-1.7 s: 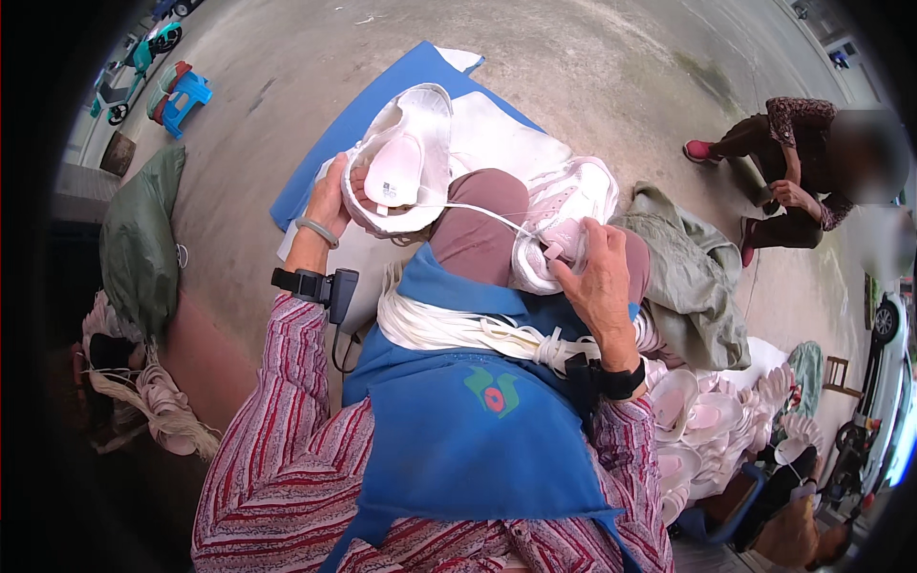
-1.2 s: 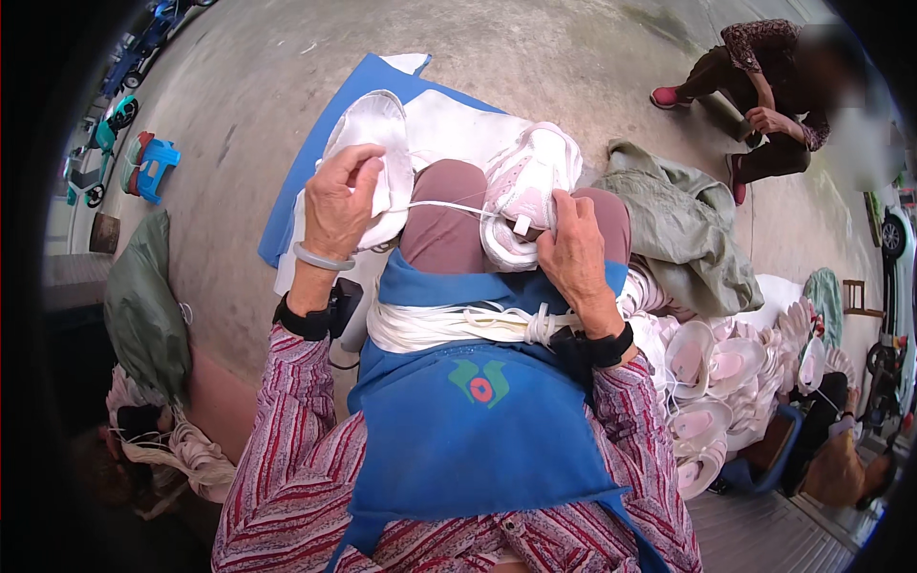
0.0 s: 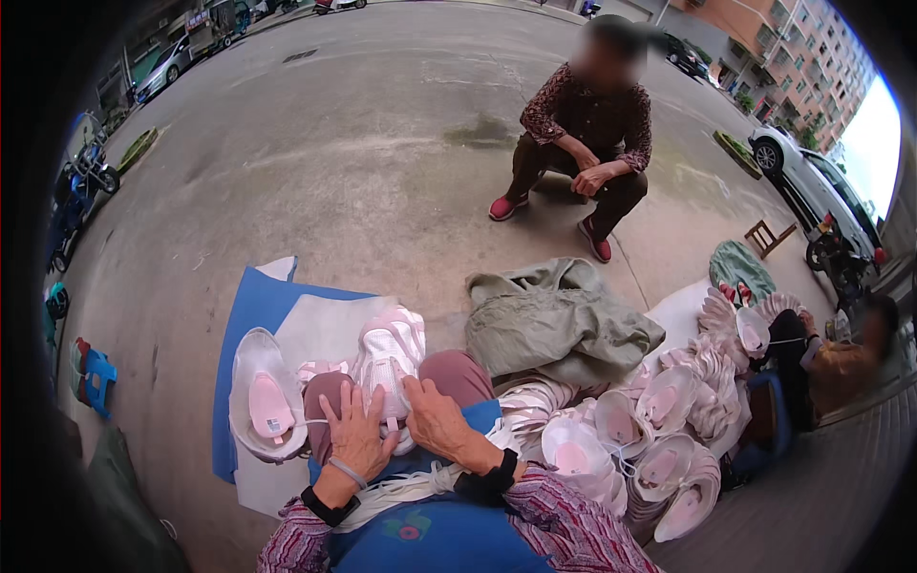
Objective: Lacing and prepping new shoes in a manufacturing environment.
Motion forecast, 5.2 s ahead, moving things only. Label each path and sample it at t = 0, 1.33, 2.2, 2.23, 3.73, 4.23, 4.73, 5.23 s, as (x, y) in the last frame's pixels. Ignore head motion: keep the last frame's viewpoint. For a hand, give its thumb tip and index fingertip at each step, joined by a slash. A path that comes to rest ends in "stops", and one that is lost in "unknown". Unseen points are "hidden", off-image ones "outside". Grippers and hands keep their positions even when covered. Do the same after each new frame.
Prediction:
pink and white shoe upper stack: (385, 370) (380, 391) stops
flat white shoelace: hidden hidden (473, 443) (476, 438) (347, 402) (334, 418) (364, 417) (347, 423)
left hand: (393, 437)/(376, 392) (410, 471)/(406, 467) (414, 464)/(411, 459) (419, 464)/(416, 459) (186, 386)/(196, 409) (274, 416)/(278, 390) (347, 419)/(360, 421) (293, 409)/(309, 417)
right hand: (415, 414)/(408, 383) (469, 467)/(463, 460) (486, 445)/(477, 440) (492, 438)/(483, 433) (526, 354)/(531, 354) (365, 430)/(367, 426) (387, 413)/(388, 419) (444, 405)/(447, 416)

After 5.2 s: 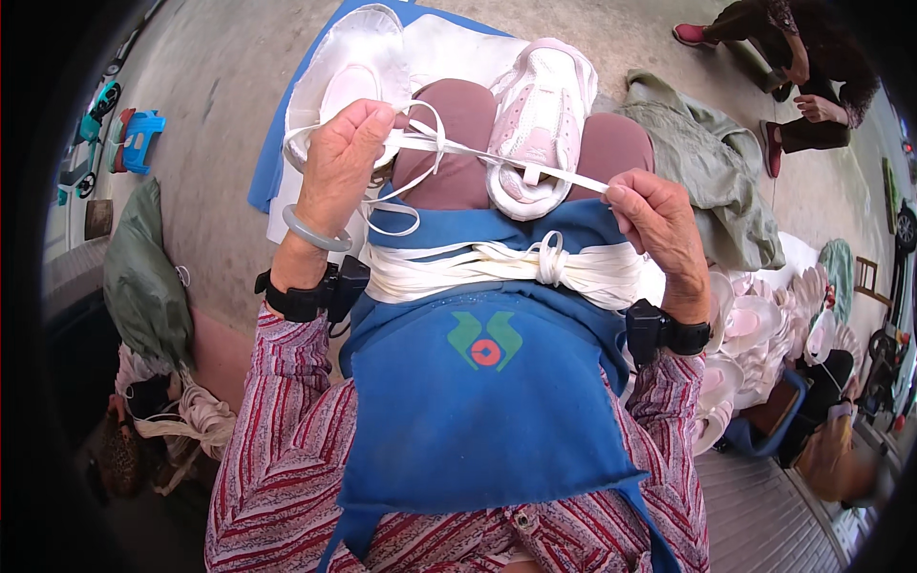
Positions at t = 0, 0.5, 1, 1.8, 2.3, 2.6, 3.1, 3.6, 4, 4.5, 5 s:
flat white shoelace: (466, 150) (497, 162) (526, 175) (533, 191) (531, 191) (533, 194) (531, 192) (528, 189) stops
left hand: (390, 110)/(408, 129) (437, 148)/(443, 158) (444, 90)/(463, 88) (540, 103)/(530, 91) (544, 102)/(537, 92) (543, 102)/(538, 93) (542, 96)/(539, 90) stops
right hand: (612, 184)/(603, 199) (656, 177)/(636, 149) (748, 125)/(740, 109) (576, 102)/(579, 99) (574, 103)/(579, 103) (573, 107)/(578, 105) (573, 106)/(577, 103) (571, 100)/(575, 98) (573, 99)/(574, 96) (571, 104)/(572, 101) (553, 103)/(556, 98)

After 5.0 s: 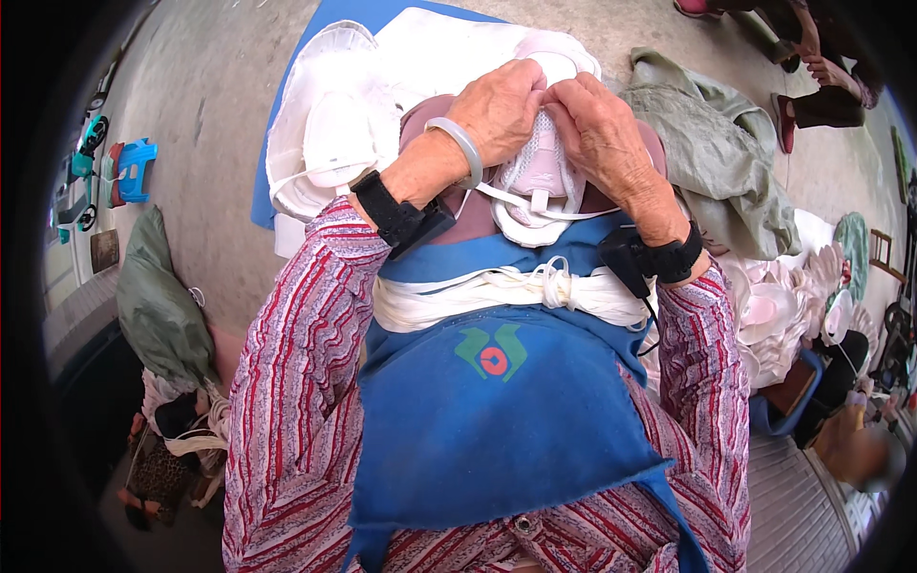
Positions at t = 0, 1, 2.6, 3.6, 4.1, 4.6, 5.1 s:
right hand: (554, 110)/(556, 104) (572, 109)/(575, 103) stops

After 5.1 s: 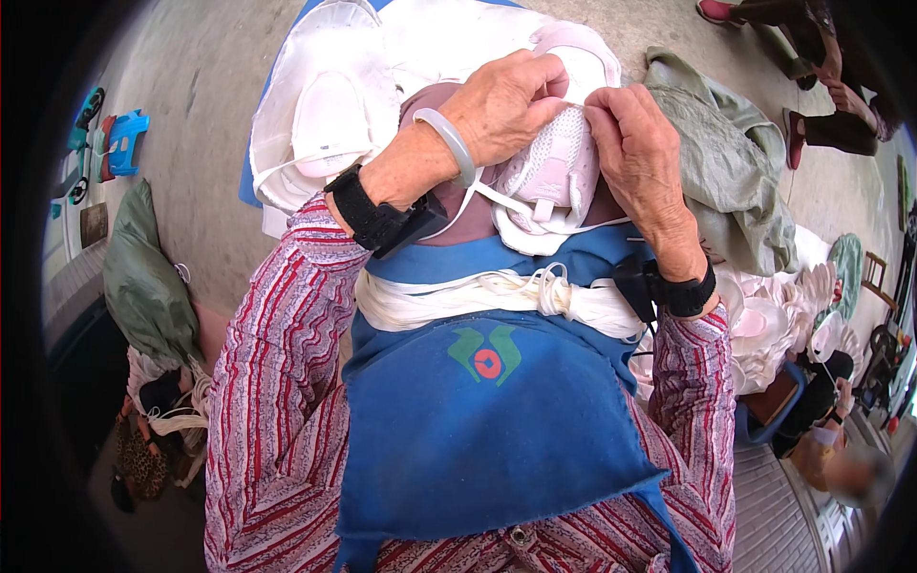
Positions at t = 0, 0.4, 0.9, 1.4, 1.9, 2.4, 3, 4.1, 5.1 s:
pink and white shoe upper stack: (557, 140) (557, 141) (554, 139) (551, 140) (554, 139) (553, 139) (557, 138) (559, 134) (552, 121)
flat white shoelace: (521, 209) (520, 209) (518, 209) (517, 210) (517, 206) (518, 207) (520, 205) (497, 189) (519, 186)
left hand: (561, 105)/(552, 91) (560, 102)/(550, 92) (558, 100)/(549, 89) (556, 101)/(547, 91) (545, 103)/(542, 88) (545, 106)/(542, 94) (552, 107)/(546, 92) (518, 89)/(510, 93) (492, 172)/(501, 168)
right hand: (590, 112)/(594, 106) (587, 115)/(590, 106) (587, 113)/(587, 104) (586, 114)/(581, 102) (580, 115)/(571, 98) (586, 116)/(579, 102) (583, 109)/(588, 101) (542, 109)/(533, 91) (553, 154)/(519, 127)

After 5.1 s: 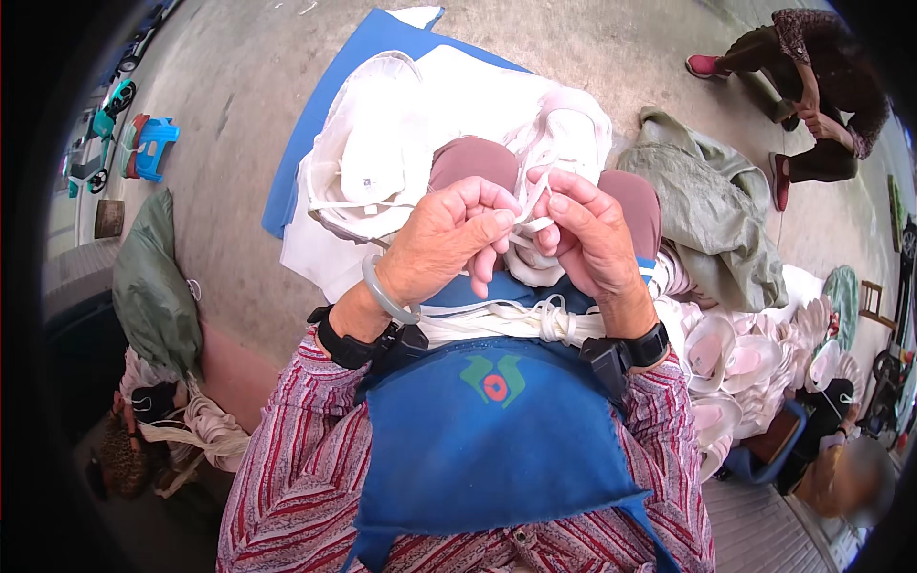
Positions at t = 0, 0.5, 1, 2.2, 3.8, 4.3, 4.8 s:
flat white shoelace: (527, 225) (524, 234) (521, 218) (479, 229) hidden (324, 164) (310, 137)
left hand: (507, 211)/(513, 210) (505, 232)/(513, 233) (508, 210)/(522, 225) (441, 145)/(473, 174) unknown
right hand: (554, 198)/(528, 177) (545, 208)/(523, 189) (545, 210)/(527, 186) (568, 219)/(582, 197) (567, 236)/(578, 209) (609, 235)/(611, 218) (578, 214)/(597, 180)

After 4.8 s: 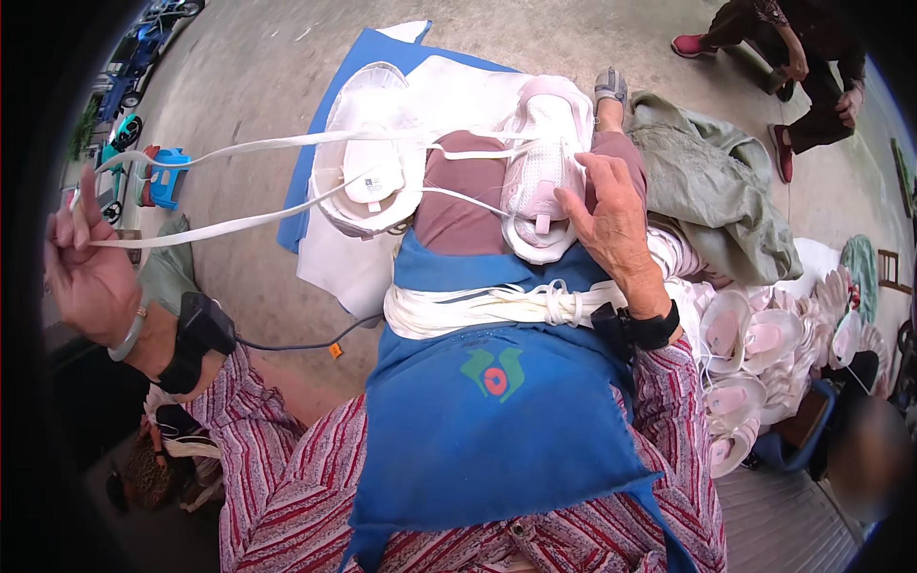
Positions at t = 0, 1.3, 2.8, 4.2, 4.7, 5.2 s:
flat white shoelace: (308, 140) (537, 146) (519, 142) (531, 145) (542, 148) (547, 150)
left hand: (71, 214)/(84, 192) (190, 149)/(209, 130) (522, 190)/(508, 179) (492, 163)/(501, 160) (506, 165)/(508, 163) (516, 147)/(519, 151)
right hand: (566, 193)/(580, 159) (895, 321)/(897, 299) (576, 182)/(581, 171) (606, 189)/(602, 184) (612, 181)/(610, 177) (602, 175)/(603, 172)

